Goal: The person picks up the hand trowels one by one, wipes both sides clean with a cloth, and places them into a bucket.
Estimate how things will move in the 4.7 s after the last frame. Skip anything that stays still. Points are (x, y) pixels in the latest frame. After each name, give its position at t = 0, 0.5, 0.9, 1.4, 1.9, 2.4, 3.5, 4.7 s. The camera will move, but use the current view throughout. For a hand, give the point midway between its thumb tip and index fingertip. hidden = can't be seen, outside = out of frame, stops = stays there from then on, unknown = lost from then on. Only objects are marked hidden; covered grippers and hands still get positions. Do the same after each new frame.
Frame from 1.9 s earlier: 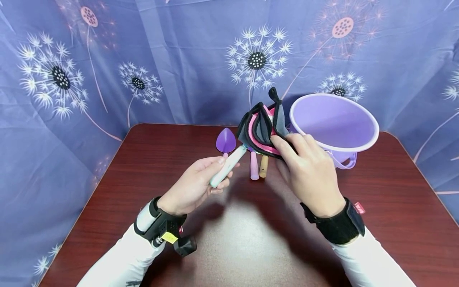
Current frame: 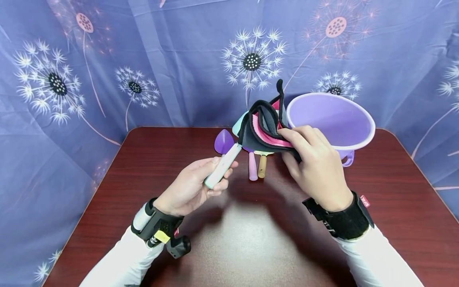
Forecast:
gray and pink cloth: (265, 130) (277, 122) (282, 120) (283, 120) (280, 129) (275, 139) (264, 145) (259, 174)
light blue trowel with white handle: (236, 148) (244, 148) (247, 152) (249, 154) (247, 154) (245, 152) (239, 145) (244, 134)
left hand: (231, 164) (235, 166) (236, 170) (233, 177) (238, 172) (239, 173) (233, 166) (230, 148)
right hand: (285, 138) (295, 133) (300, 131) (299, 133) (287, 139) (275, 145) (267, 155) (275, 179)

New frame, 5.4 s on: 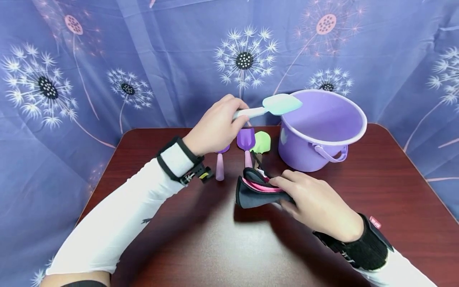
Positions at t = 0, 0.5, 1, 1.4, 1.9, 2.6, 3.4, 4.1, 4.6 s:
gray and pink cloth: (260, 191) (259, 196) (262, 203) (260, 204) (261, 204) (263, 202) (263, 195) (262, 175) (263, 174)
light blue trowel with white handle: (265, 110) (290, 102) (300, 116) (303, 127) (300, 132) (292, 122) stops
left hand: (252, 117) (281, 102) (297, 111) (300, 118) (300, 119) (299, 94) (236, 122) (220, 158) (218, 166)
right hand: (276, 193) (277, 200) (279, 207) (279, 208) (279, 208) (282, 206) (281, 198) (279, 181) (279, 179)

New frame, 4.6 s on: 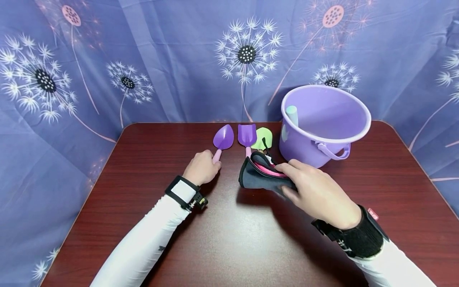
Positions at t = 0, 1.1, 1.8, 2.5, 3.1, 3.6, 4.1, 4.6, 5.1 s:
gray and pink cloth: (263, 172) (259, 138) (246, 138) (255, 134) (274, 118) (278, 117) (262, 129) (254, 134) (253, 139)
pointed purple trowel with pink handle: (219, 149) (216, 137) (226, 159) (240, 156) (241, 149) (240, 149) (242, 152) (243, 156) (240, 159)
left hand: (218, 163) (202, 148) (221, 162) (225, 166) (224, 164) (224, 164) (226, 166) (230, 168) (231, 169)
right hand: (280, 178) (278, 147) (266, 146) (277, 138) (296, 127) (300, 125) (279, 140) (267, 148) (260, 151)

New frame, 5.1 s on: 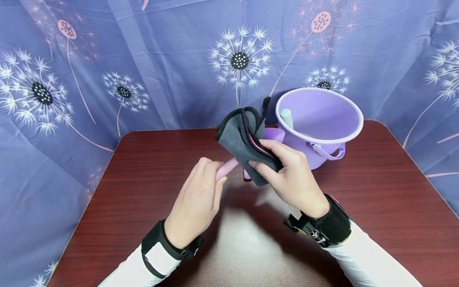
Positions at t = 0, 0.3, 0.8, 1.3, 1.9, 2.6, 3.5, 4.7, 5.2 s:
gray and pink cloth: (247, 142) (246, 145) (246, 144) (253, 140) (267, 129) (265, 129) (247, 138) (251, 135) (264, 126)
pointed purple trowel with pink handle: (236, 162) (232, 162) (227, 163) (229, 160) (237, 154) (238, 158) (244, 166) (243, 165) (241, 162)
right hand: (255, 154) (254, 156) (260, 151) (274, 143) (286, 134) (288, 133) (264, 147) (269, 142) (283, 132)

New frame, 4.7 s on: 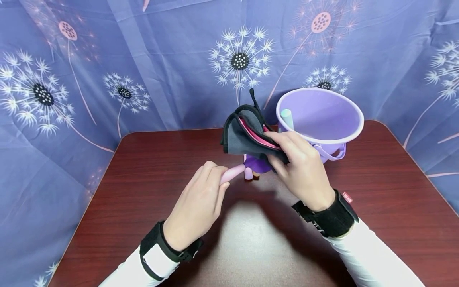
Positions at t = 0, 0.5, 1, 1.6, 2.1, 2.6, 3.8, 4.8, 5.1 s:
gray and pink cloth: (252, 136) (264, 126) (271, 121) (259, 127) (249, 137) (248, 145) (242, 149) (251, 140) (258, 135)
pointed purple trowel with pink handle: (244, 166) (242, 163) (238, 158) (236, 156) (235, 157) (235, 159) (235, 172) (242, 165) (240, 162)
left hand: (230, 179) (226, 177) (222, 172) (222, 170) (222, 170) (224, 172) (226, 181) (227, 177) (226, 175)
right hand: (269, 142) (283, 133) (291, 128) (278, 139) (264, 151) (254, 157) (263, 152) (275, 142) (282, 137)

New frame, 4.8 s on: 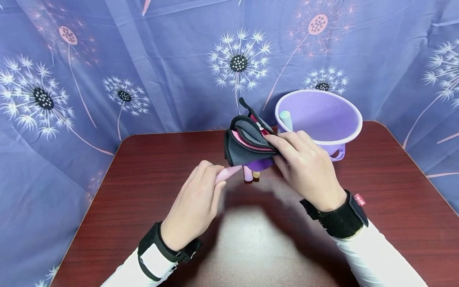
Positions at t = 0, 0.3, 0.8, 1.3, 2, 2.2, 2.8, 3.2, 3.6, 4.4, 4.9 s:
gray and pink cloth: (250, 142) (256, 136) (266, 129) (259, 131) (243, 143) (240, 145) (236, 149) (235, 152) (241, 152) (266, 129) (278, 120)
pointed purple trowel with pink handle: (241, 167) (239, 163) (237, 158) (235, 156) (221, 161) (216, 165) (254, 124) (210, 182) (216, 182) (246, 167) (247, 167)
left hand: (227, 178) (225, 176) (222, 173) (219, 171) (218, 168) (218, 168) (221, 172) (217, 176) (222, 183) (234, 190) (233, 189)
right hand: (274, 144) (280, 138) (289, 132) (281, 138) (259, 154) (257, 157) (253, 161) (255, 159) (262, 153) (285, 132) (296, 127)

